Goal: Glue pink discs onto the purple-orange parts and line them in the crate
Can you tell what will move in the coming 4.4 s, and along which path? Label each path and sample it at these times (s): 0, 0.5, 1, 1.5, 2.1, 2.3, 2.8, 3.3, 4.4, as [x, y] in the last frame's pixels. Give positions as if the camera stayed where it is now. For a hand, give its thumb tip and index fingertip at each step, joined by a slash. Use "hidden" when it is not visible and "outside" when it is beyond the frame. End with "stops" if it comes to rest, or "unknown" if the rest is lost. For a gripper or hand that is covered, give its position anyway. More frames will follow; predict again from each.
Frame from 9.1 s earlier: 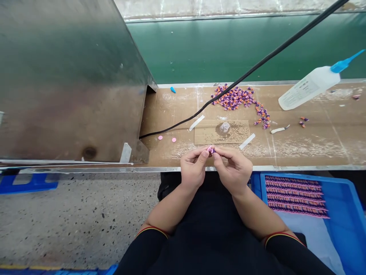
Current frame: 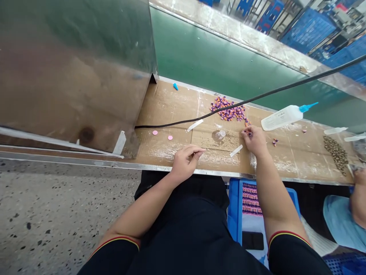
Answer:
pink disc: [201, 152] [198, 149] [198, 148] [198, 149] [207, 147] [207, 147] [208, 150] [207, 150] [213, 153]
purple-orange part: [247, 133] [227, 133] [222, 134] [239, 128] [219, 151] [218, 151] [217, 155] stops
left hand: [201, 151]/[204, 153] [197, 150]/[201, 149] [198, 149]/[200, 149] [198, 149]/[198, 148] [206, 150]/[208, 147] [206, 150]/[208, 146] [211, 149]/[207, 149] [213, 150]/[204, 148] [215, 155]/[212, 152]
right hand: [241, 133]/[241, 133] [227, 133]/[226, 134] [225, 134]/[223, 135] [245, 131]/[240, 129] [220, 151]/[219, 151] [221, 153]/[219, 152] [220, 156]/[217, 155] [222, 155]/[218, 155] [216, 156]/[217, 154]

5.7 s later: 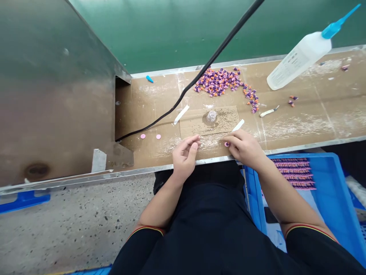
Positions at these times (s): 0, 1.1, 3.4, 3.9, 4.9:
left hand: [195, 144]/[198, 138] [215, 138]/[214, 134] [87, 135]/[97, 133] unknown
right hand: [232, 142]/[223, 142] [267, 195]/[265, 196] unknown

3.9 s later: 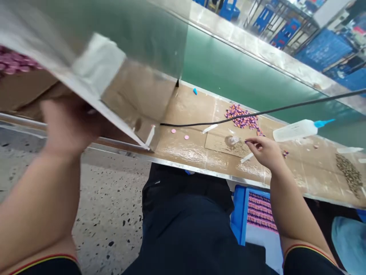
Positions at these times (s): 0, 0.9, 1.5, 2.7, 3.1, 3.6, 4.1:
pink disc: hidden [212, 156] [231, 151] [225, 153] [226, 154] stops
purple-orange part: [246, 142] [243, 146] [238, 156] [232, 156] stops
right hand: [246, 142]/[244, 143] [243, 147]/[240, 146] [239, 158]/[239, 156] [233, 157]/[232, 156] [231, 159]/[229, 157] [230, 159]/[231, 157] [230, 160]/[231, 159]

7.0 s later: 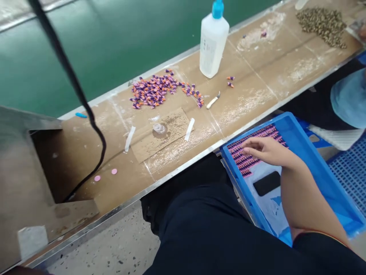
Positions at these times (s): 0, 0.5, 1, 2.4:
pink disc: hidden hidden [109, 227] [138, 174]
purple-orange part: hidden [196, 105] [163, 121] [144, 173]
right hand: [241, 149]/[240, 151] [197, 106]/[196, 108] [164, 122]/[164, 123] [146, 172]/[144, 173]

